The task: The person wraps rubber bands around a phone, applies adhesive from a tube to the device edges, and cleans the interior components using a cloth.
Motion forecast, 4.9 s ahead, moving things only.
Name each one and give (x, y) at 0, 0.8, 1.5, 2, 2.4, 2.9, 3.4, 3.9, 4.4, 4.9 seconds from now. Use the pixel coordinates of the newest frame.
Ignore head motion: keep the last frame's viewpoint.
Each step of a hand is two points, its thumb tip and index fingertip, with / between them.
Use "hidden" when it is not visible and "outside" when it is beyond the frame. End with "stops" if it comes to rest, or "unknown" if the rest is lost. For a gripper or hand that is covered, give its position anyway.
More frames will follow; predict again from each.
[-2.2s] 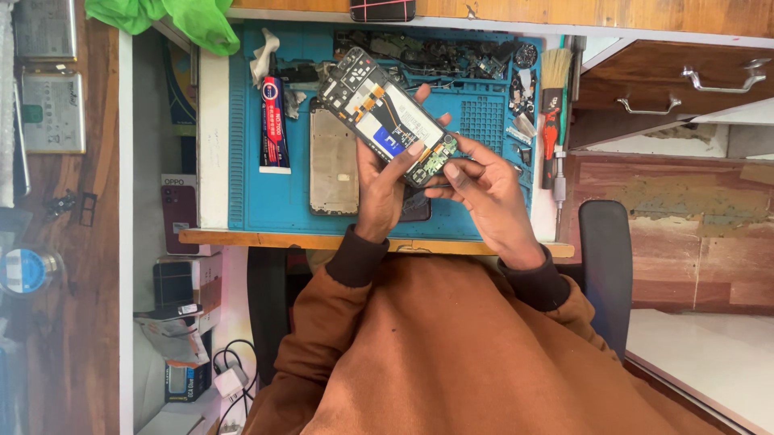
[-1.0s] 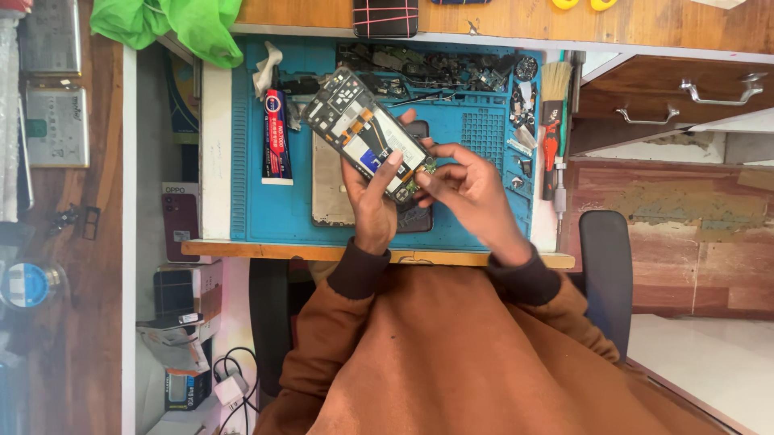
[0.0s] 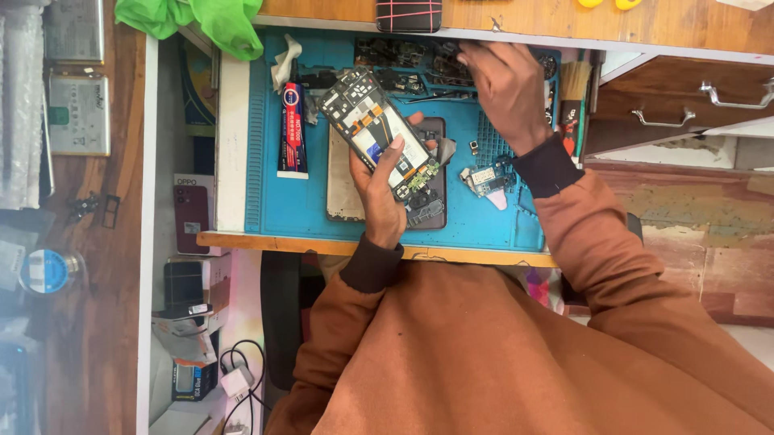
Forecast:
opened smartphone with exposed battery: (379, 134) (379, 139) (377, 137) (373, 139) (373, 137) (370, 138) (349, 144) stops
left hand: (398, 141)/(388, 110) (373, 140)/(382, 110) (372, 142)/(380, 111) (369, 140)/(374, 111) (369, 140)/(374, 110) (366, 141)/(368, 112) (344, 150)/(337, 117) stops
right hand: (467, 58)/(466, 44) (438, 67)/(446, 59) (462, 66)/(452, 51) (455, 67)/(449, 48) (450, 90)/(443, 68) (466, 66)/(455, 48) (425, 94)/(419, 85) (412, 94)/(412, 83) (413, 80)/(411, 74) (444, 81)/(426, 77)

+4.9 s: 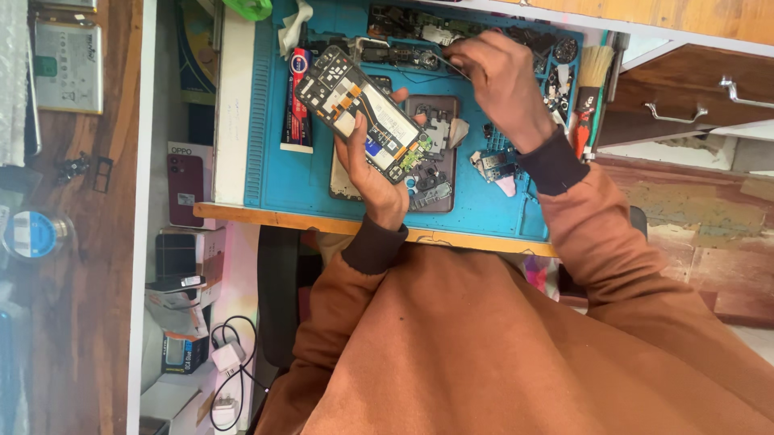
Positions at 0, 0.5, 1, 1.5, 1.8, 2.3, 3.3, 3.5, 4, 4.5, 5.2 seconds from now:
opened smartphone with exposed battery: (363, 114) (366, 113) (367, 114) (367, 113) (371, 111) (391, 111) (376, 111) (367, 109) (361, 109) (361, 108) (385, 132)
thin metal tool with dark handle: (452, 66) (459, 78) (466, 78) (467, 74) (459, 74) (486, 40) (492, 37) stops
blue phone motherboard: (499, 164) (499, 164) (499, 164) (499, 164) (499, 164) (499, 164) (499, 164) (512, 164) (442, 106) stops
small white cloth scrap: (505, 184) (505, 184) (505, 184) (505, 184) (505, 184) (505, 184) (505, 184) (505, 184) (505, 184) (506, 164) hidden
left hand: (359, 117)/(358, 83) (363, 116)/(361, 85) (362, 114)/(364, 84) (360, 117)/(360, 84) (349, 122)/(368, 83) (375, 118)/(388, 79) (361, 121)/(366, 83) (357, 122)/(348, 83) (352, 122)/(344, 84) (352, 121)/(342, 82) (349, 164)/(365, 112)
right hand: (468, 54)/(450, 48) (471, 90)/(478, 84) (481, 82)/(488, 75) (478, 81)/(482, 70) (470, 83)/(473, 77) (503, 53)/(505, 51) (498, 171)/(506, 134) (495, 184)/(511, 150) (442, 107)/(443, 83) (495, 179)/(501, 151) (414, 147)/(401, 149)

